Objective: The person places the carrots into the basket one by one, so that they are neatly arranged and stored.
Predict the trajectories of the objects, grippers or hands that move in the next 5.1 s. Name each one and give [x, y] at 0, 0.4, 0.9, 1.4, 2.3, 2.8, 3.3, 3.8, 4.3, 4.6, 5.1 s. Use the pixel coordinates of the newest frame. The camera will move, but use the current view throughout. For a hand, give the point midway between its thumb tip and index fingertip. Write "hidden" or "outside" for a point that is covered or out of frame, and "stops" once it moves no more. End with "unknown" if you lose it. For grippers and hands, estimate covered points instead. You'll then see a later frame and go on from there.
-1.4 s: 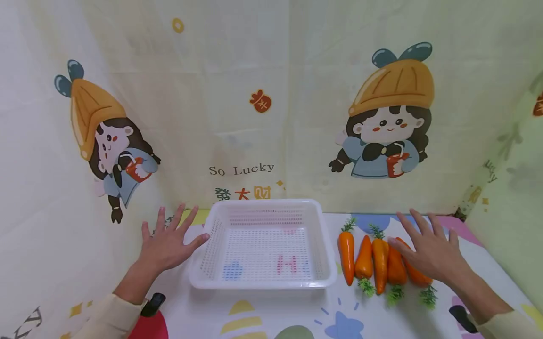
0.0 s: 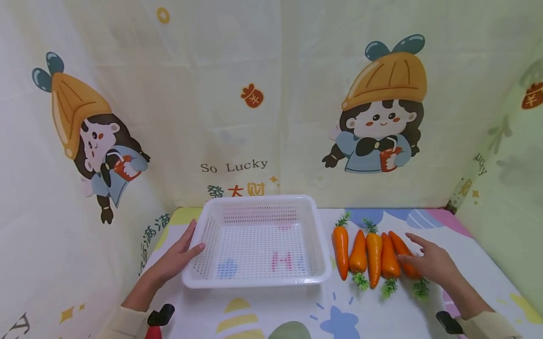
orange toy carrot: [405, 256] [405, 256] [404, 255] [406, 251] [393, 236] [384, 231] [372, 226] [357, 221] [344, 216] [336, 215] [321, 212]
right hand: [405, 248] [408, 253] [410, 258] [411, 253] [398, 238] [387, 234] [374, 228] [360, 224] [346, 220] [339, 218] [325, 215]

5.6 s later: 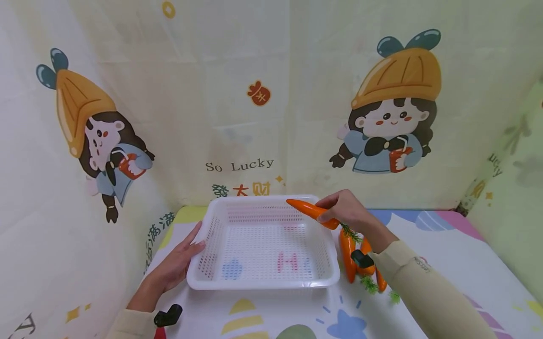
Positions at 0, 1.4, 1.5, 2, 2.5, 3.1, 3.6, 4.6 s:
orange toy carrot: [313, 212] [278, 209] [277, 209] [274, 212] [273, 215] [272, 221] stops
right hand: [317, 213] [282, 211] [281, 212] [279, 214] [278, 218] [277, 223] stops

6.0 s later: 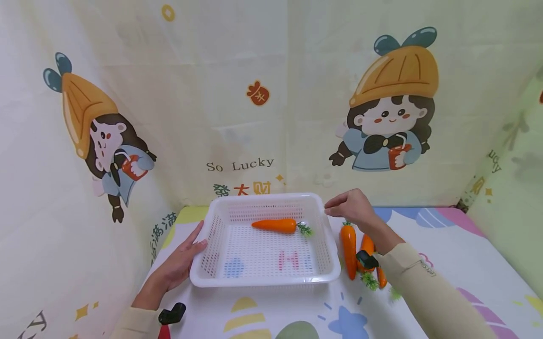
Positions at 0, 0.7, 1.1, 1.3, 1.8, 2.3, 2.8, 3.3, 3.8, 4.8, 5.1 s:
orange toy carrot: [397, 257] [397, 257] [397, 257] [397, 257] [397, 256] [400, 253] [402, 243] [393, 235] [378, 227] [346, 219] [335, 216]
right hand: [326, 210] [374, 231] [394, 242] [399, 250] [402, 260] [405, 259] [407, 249] [398, 239] [382, 232] [352, 226] [340, 222]

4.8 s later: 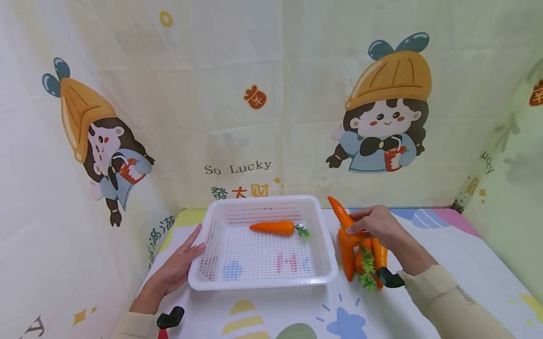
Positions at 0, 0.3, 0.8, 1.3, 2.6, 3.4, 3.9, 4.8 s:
orange toy carrot: [344, 220] [332, 218] [319, 216] [305, 216] [279, 219] [274, 224] [271, 226] [270, 230]
right hand: [349, 227] [337, 223] [323, 220] [307, 220] [283, 223] [280, 229] [278, 232] [277, 233]

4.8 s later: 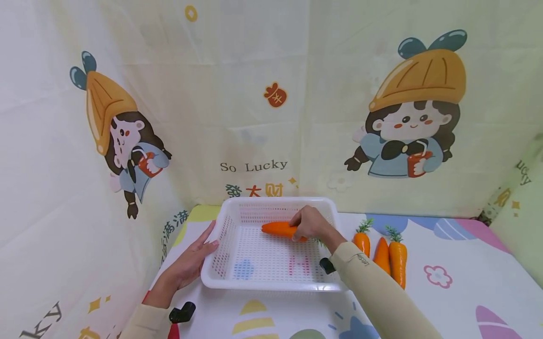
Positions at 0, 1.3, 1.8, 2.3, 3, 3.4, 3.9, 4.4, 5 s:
yellow-orange toy carrot: [398, 262] [398, 262] [398, 262] [398, 262] [398, 262] [398, 262] [398, 262] [413, 278] [414, 273]
right hand: [290, 235] [302, 225] [322, 215] [347, 223] [385, 244] [401, 254] [407, 267] [404, 270] [404, 258]

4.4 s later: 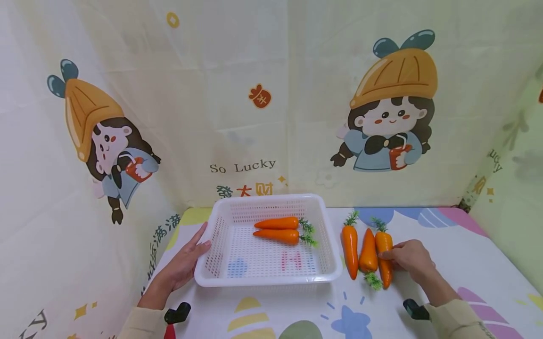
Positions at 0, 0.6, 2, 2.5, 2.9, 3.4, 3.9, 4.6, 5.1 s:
yellow-orange toy carrot: [384, 257] [384, 251] [361, 235] [350, 236] [340, 232] [328, 229] [315, 225] [298, 224] [289, 226]
right hand: [390, 259] [390, 247] [364, 234] [354, 231] [344, 229] [331, 227] [315, 224] [298, 223] [289, 226]

